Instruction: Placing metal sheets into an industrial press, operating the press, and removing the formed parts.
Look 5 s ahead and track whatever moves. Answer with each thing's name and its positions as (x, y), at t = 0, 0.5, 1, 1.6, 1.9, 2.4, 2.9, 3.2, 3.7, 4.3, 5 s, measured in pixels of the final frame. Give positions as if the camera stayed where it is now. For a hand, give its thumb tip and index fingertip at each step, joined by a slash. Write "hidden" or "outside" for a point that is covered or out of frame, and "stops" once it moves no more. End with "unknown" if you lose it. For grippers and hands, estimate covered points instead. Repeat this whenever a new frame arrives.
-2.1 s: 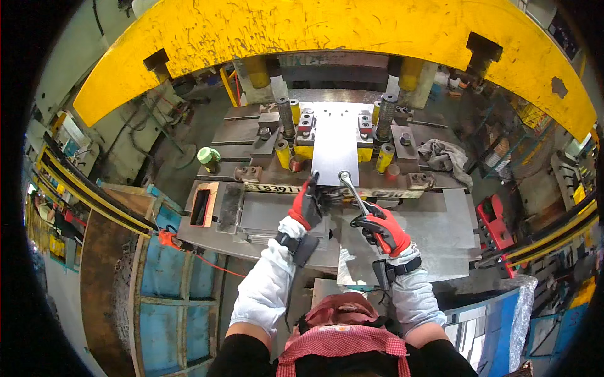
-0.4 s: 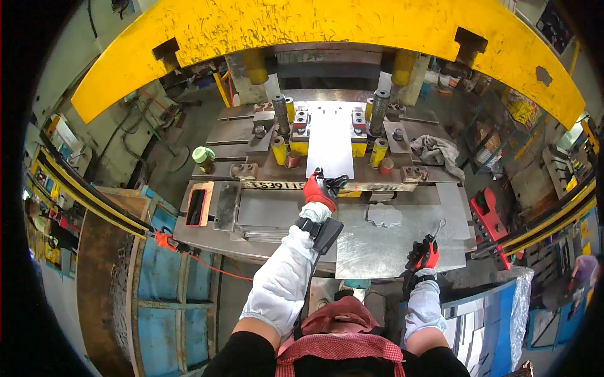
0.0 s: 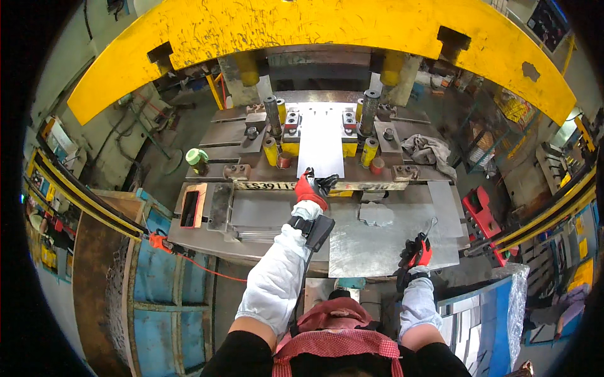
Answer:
metal pickup wand with round tip: (426, 236) (426, 234) (426, 235) (422, 224) (338, 131) (394, 202) (399, 225) (409, 232) (415, 236) stops
rectangular metal sheet: (321, 143) (321, 147) (322, 146) (321, 143) (315, 145) (318, 151) (323, 131) (315, 131) (320, 130) stops
small stamped metal plate: hidden hidden hidden hidden hidden (370, 174) (376, 213) stops
left hand: (309, 167)/(320, 169) (308, 168)/(319, 170) (306, 166)/(318, 169) (306, 166)/(321, 169) (302, 169)/(315, 171) (303, 173)/(316, 175) (307, 150)/(320, 152) (310, 149)/(319, 149) (250, 251)/(240, 241) (253, 262)/(247, 249) (251, 260)/(247, 247)
right hand: (420, 238)/(419, 238) (419, 239)/(418, 237) (420, 238)/(419, 236) (413, 233)/(410, 227) (346, 152)/(343, 150) (399, 221)/(394, 213) (398, 242)/(394, 236) (408, 245)/(405, 241) (412, 241)/(408, 243) stops

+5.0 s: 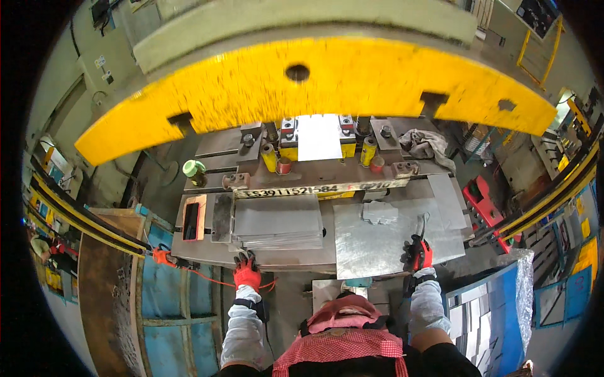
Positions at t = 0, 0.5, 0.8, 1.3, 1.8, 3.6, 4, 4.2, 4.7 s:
metal pickup wand with round tip: (422, 232) (422, 232) (423, 231) (417, 203) (340, 123) (333, 135) (399, 208) (426, 225) (431, 232)
rectangular metal sheet: (319, 132) (319, 132) (319, 132) (319, 132) (318, 139) (317, 142) (318, 150) stops
small stamped metal plate: hidden hidden hidden hidden hidden (319, 152) (379, 212) stops
left hand: (258, 269)/(252, 256) (258, 268)/(252, 256) (261, 271)/(252, 255) (303, 241)/(299, 234) (315, 161)/(322, 162) (307, 175)/(324, 172) (307, 176)/(322, 172) (305, 175)/(321, 171) (309, 172)/(325, 169)
right hand: (418, 237)/(414, 241) (418, 237)/(414, 239) (418, 238)/(414, 241) (409, 234)/(412, 214) (344, 144)/(341, 143) (346, 152)/(339, 149) (394, 227)/(396, 214) (418, 245)/(423, 233) (422, 246)/(434, 239)

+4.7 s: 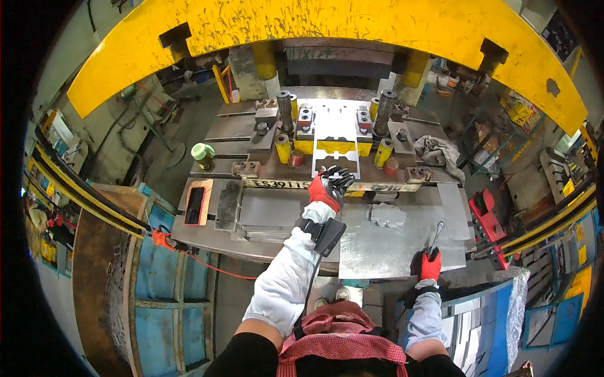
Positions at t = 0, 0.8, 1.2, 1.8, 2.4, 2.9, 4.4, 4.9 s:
metal pickup wand with round tip: (434, 240) (433, 239) (434, 240) (434, 240) (360, 154) (406, 239) (378, 238) (373, 203)
rectangular metal sheet: (336, 144) (335, 143) (335, 142) (335, 142) (335, 169) (152, 281) hidden hidden
rectangular metal sheet: (276, 207) (276, 207) (276, 207) (276, 207) (276, 207) (276, 207) (315, 184) (334, 147)
small stamped metal plate: hidden hidden hidden hidden (339, 152) (388, 218) stops
left hand: (321, 168)/(338, 166) (320, 167)/(335, 166) (323, 166)/(337, 166) (317, 167)/(332, 166) (315, 201)/(332, 199) (165, 291)/(166, 285) (299, 210)/(306, 193) (319, 154)/(325, 153)
right hand: (424, 253)/(437, 247) (424, 253)/(435, 248) (424, 254)/(436, 247) (423, 254)/(436, 247) (366, 171)/(363, 167) (410, 260)/(405, 253) (391, 266)/(381, 251) (384, 226)/(374, 215)

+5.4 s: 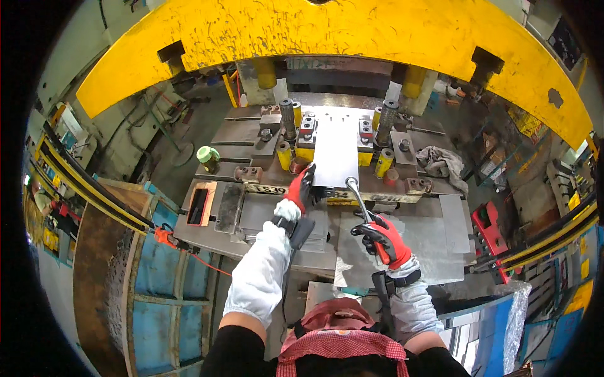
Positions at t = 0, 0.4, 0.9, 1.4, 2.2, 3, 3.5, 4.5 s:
metal pickup wand with round tip: (362, 205) (360, 203) (426, 237) (421, 242) stops
rectangular metal sheet: (336, 151) (334, 151) (333, 145) (319, 144) (308, 141) stops
left hand: (312, 170)/(322, 168) (315, 173)/(324, 174) (318, 168)/(327, 166) (318, 180)/(320, 175) (296, 166)/(302, 163) (295, 164)/(301, 161) (297, 168)/(305, 165) (299, 164)/(303, 160)
right hand: (367, 226)/(360, 225) (365, 227)/(359, 223) (421, 249)/(419, 244) (416, 251)/(414, 245) stops

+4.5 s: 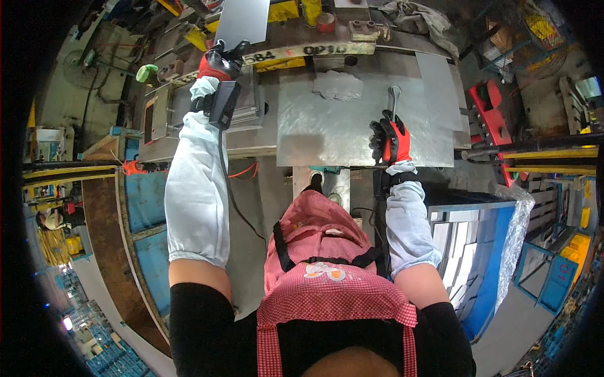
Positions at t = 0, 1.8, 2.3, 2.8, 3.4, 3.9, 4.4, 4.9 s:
metal pickup wand with round tip: (394, 109) (389, 114) (393, 111) (393, 121) (339, 97) (399, 133) (393, 129) (396, 129)
rectangular metal sheet: (244, 17) (244, 17) (250, 13) (254, 13) (251, 14) (261, 12) stops
left hand: (218, 39)/(226, 34) (230, 47)/(231, 39) (226, 42)/(239, 39) (233, 43)/(242, 40) (230, 44)/(237, 45) (236, 40)/(242, 47) (230, 45)/(238, 44) (232, 41)/(243, 40)
right hand: (387, 121)/(386, 114) (388, 117)/(383, 111) (389, 124)/(389, 115) (383, 131)/(385, 128) (338, 130)/(340, 105) (389, 148)/(391, 142) (384, 146)/(387, 136) (386, 148)/(391, 135)

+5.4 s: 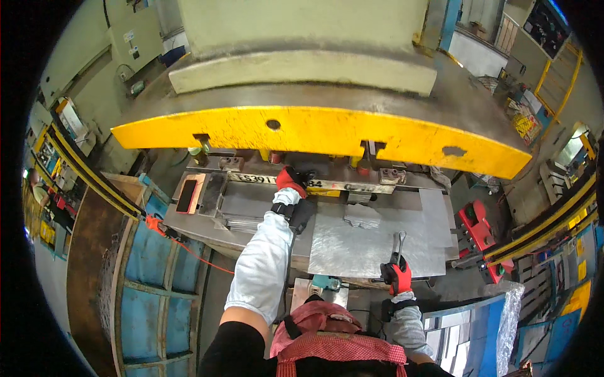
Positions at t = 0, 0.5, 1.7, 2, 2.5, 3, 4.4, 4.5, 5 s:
metal pickup wand with round tip: (398, 251) (400, 252) (347, 135) (386, 228) (388, 236) (405, 248) (415, 243) stops
small stamped metal plate: hidden hidden (328, 111) (367, 209) (363, 215) stops
left hand: (309, 173)/(305, 172) (293, 157)/(298, 160) (288, 163)/(297, 164) (291, 168)/(296, 166) (298, 154)/(304, 155) (298, 143)/(304, 142) (261, 249)/(258, 233) (264, 249)/(260, 232) (262, 252)/(257, 236)
right hand: (390, 264)/(394, 255) (393, 266)/(395, 258) (345, 155)/(344, 152) (383, 244)/(382, 236) (384, 252)/(383, 244) (397, 261)/(397, 255) (408, 252)/(406, 247) stops

